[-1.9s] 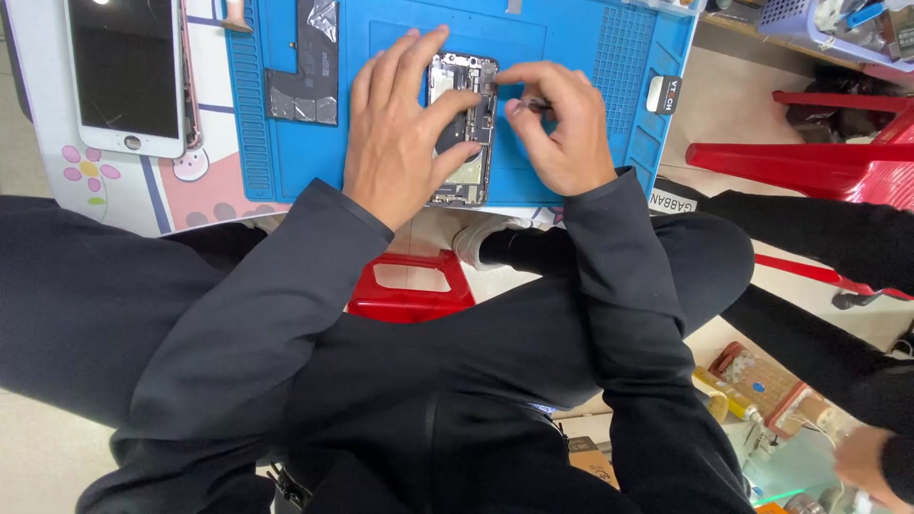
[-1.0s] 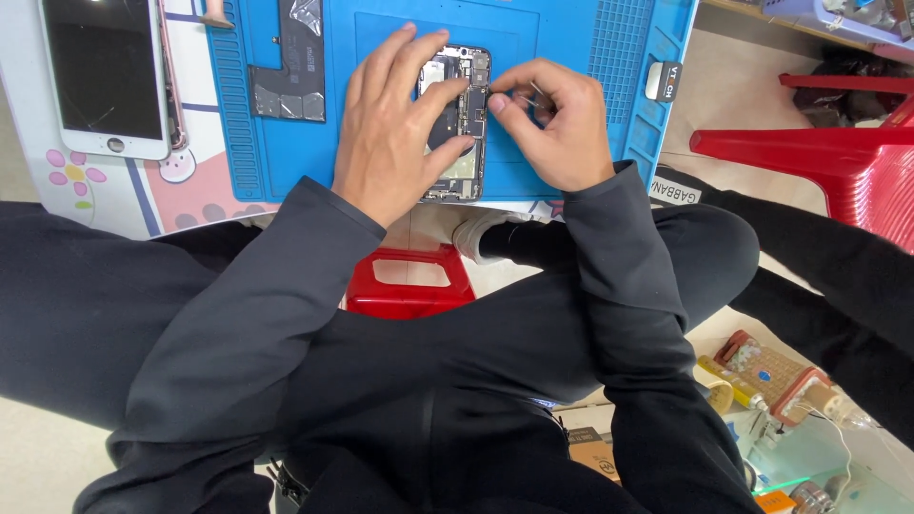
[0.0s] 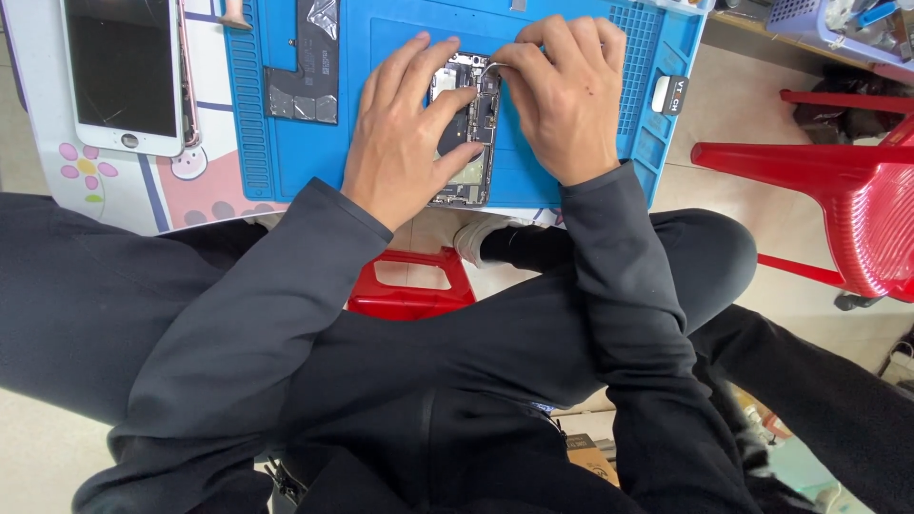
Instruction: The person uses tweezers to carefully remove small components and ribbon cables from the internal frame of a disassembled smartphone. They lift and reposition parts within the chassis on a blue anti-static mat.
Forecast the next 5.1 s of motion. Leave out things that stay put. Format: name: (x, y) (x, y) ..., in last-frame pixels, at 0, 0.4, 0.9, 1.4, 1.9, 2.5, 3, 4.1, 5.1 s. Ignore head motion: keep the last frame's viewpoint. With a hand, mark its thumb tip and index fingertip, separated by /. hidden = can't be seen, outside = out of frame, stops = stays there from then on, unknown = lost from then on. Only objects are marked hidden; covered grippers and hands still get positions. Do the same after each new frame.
curved metal tweezers: (500, 64) (500, 64) (502, 60) (505, 57) (503, 57) (505, 60) (499, 67) (496, 65) (527, 94)
right hand: (500, 51)/(504, 54) (495, 42)/(500, 54) (496, 52)/(499, 62) (498, 52)/(500, 61) (492, 52)/(497, 58) (491, 58)/(495, 61) (498, 42)/(505, 56) (499, 54)/(497, 61) (493, 92)/(493, 89)

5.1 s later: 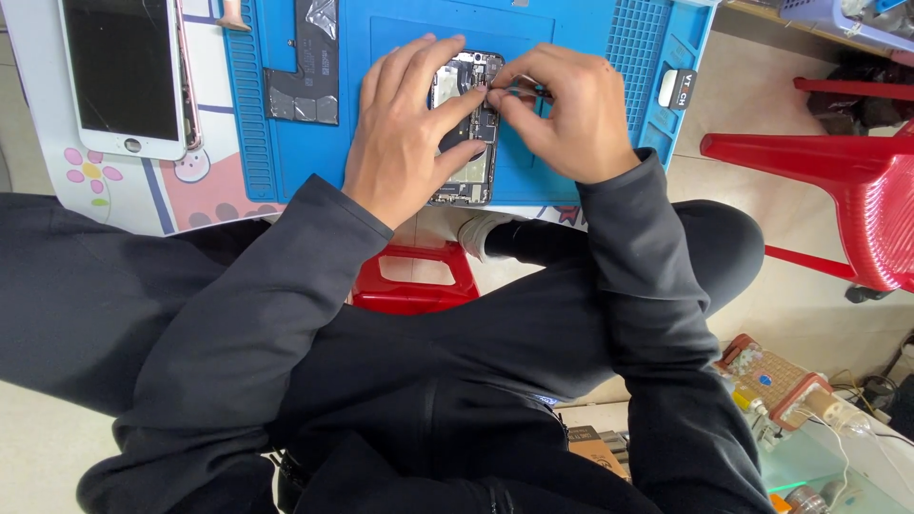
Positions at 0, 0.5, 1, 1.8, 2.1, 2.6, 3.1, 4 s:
curved metal tweezers: (531, 90) (524, 68) (514, 66) (509, 72) (526, 69) (513, 90) (489, 79) (535, 82)
left hand: (483, 139)/(480, 91) (486, 138)/(479, 94) (485, 135)/(475, 102) (485, 135)/(470, 106) (485, 139)/(473, 107) (485, 141)/(470, 109) (483, 139)/(467, 108) (486, 137)/(478, 86)
right hand: (496, 88)/(496, 85) (482, 74)/(500, 90) (505, 82)/(520, 100) (505, 85)/(523, 99) (509, 68)/(516, 78) (509, 71)/(482, 67) (493, 49)/(497, 63) (502, 85)/(509, 56)

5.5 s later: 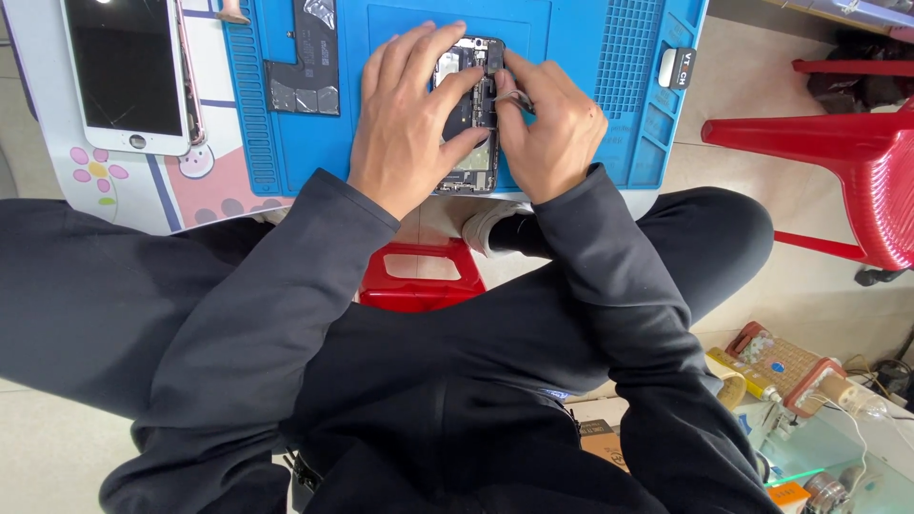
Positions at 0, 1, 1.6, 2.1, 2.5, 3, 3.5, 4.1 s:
curved metal tweezers: (520, 99) (543, 67) (542, 66) (547, 80) (551, 80) (565, 77) (565, 71) (562, 62)
left hand: (488, 126)/(477, 73) (486, 125)/(475, 70) (490, 126)/(471, 61) (488, 129)/(476, 54) (485, 126)/(491, 53) (490, 127)/(491, 55) (486, 127)/(492, 53) (490, 126)/(481, 55)
right hand: (507, 76)/(503, 51) (499, 56)/(497, 70) (501, 55)/(499, 76) (509, 64)/(495, 69) (519, 69)/(497, 62) (531, 63)/(515, 59) (531, 55)/(512, 59) (514, 50)/(510, 65)

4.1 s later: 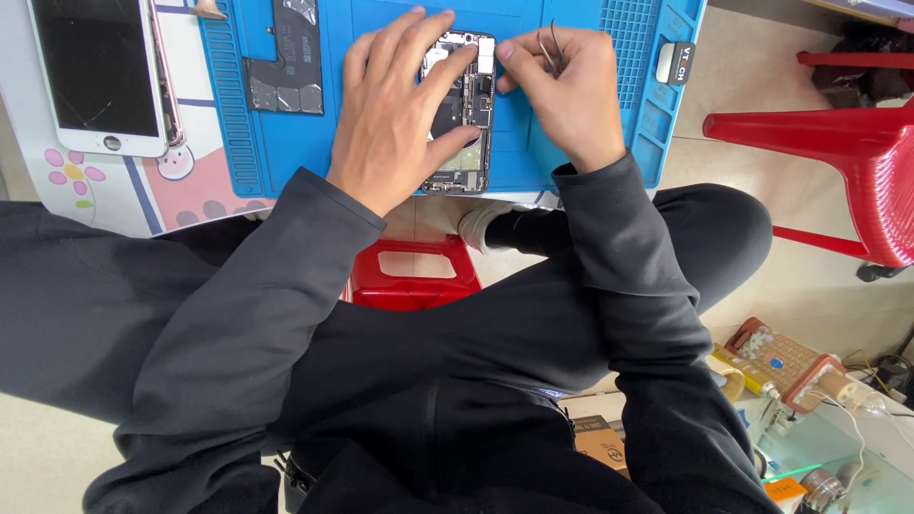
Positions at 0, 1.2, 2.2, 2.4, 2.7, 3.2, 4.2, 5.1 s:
opened smartphone chassis: (456, 113) (456, 113) (454, 115) (460, 111) (462, 97) (498, 74) stops
curved metal tweezers: (553, 56) (538, 22) (525, 81) (526, 99) (537, 84) (578, 60) (579, 82) (562, 84)
left hand: (479, 123)/(468, 49) (478, 123)/(465, 68) (476, 131)/(463, 47) (480, 126)/(471, 47) (484, 117)/(454, 25) (481, 111)/outside (466, 94)/(482, 61) (466, 86)/(482, 63)
right hand: (503, 44)/(499, 59) (485, 43)/(512, 64) (477, 87)/(489, 66) (475, 96)/(496, 66) (486, 91)/(500, 58) (528, 59)/(540, 35) (520, 72)/(545, 74) (523, 72)/(534, 67)

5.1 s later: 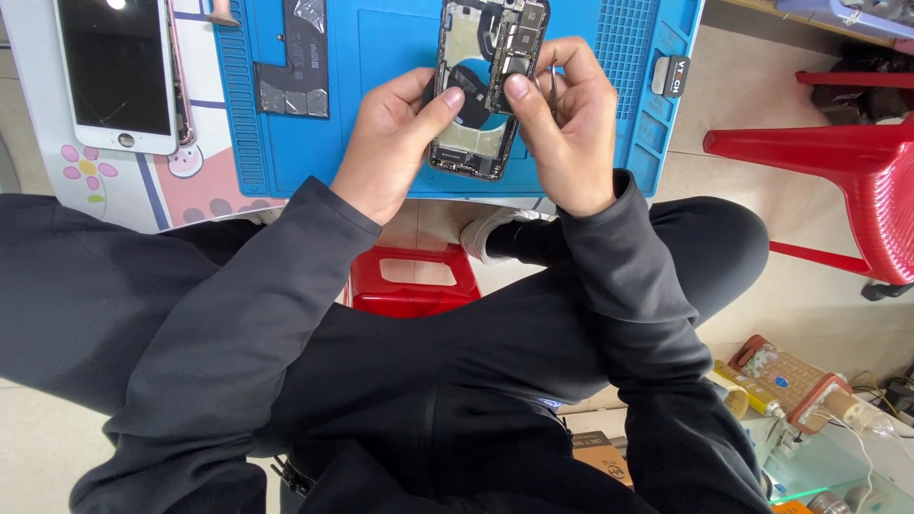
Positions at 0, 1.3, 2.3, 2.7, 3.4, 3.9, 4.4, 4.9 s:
opened smartphone chassis: (486, 86) (462, 90) (462, 86) (467, 83) (458, 96) (451, 96) (448, 100) (446, 103)
curved metal tweezers: (551, 93) (518, 85) (518, 80) (527, 82) (517, 82) (504, 85) stops
left hand: (460, 94)/(476, 73) (454, 98)/(448, 64) (448, 96)/(455, 62) (444, 90)/(430, 41) (439, 91)/(421, 51) (424, 90)/(393, 48) (453, 100)/(399, 49) (451, 97)/(415, 49)
right hand: (514, 81)/(525, 76) (486, 82)/(489, 84) (487, 80)/(492, 77) (494, 72)/(503, 85) (486, 80)/(484, 78) (477, 88)/(475, 83) (473, 91)/(474, 90) (469, 96)/(480, 97)

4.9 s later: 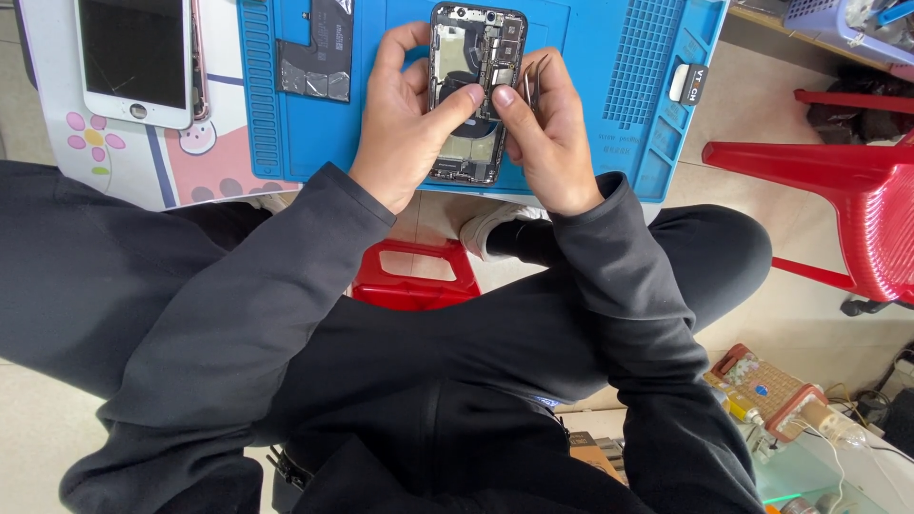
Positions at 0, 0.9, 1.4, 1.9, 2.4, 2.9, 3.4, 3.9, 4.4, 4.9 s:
left hand: (479, 90)/(446, 38) (472, 94)/(450, 53) (467, 91)/(455, 47) (473, 90)/(448, 51) (468, 87)/(464, 52) (465, 93)/(453, 50) (475, 91)/(472, 60) (472, 89)/(473, 63) (473, 95)/(468, 59) (469, 94)/(464, 62)
right hand: (501, 89)/(509, 92) (488, 97)/(504, 99) (500, 90)/(510, 90) (496, 90)/(511, 98) (499, 87)/(504, 87) (498, 87)/(499, 86) (494, 90)/(498, 89) (489, 94)/(512, 106) (489, 93)/(508, 111) (488, 91)/(505, 105)

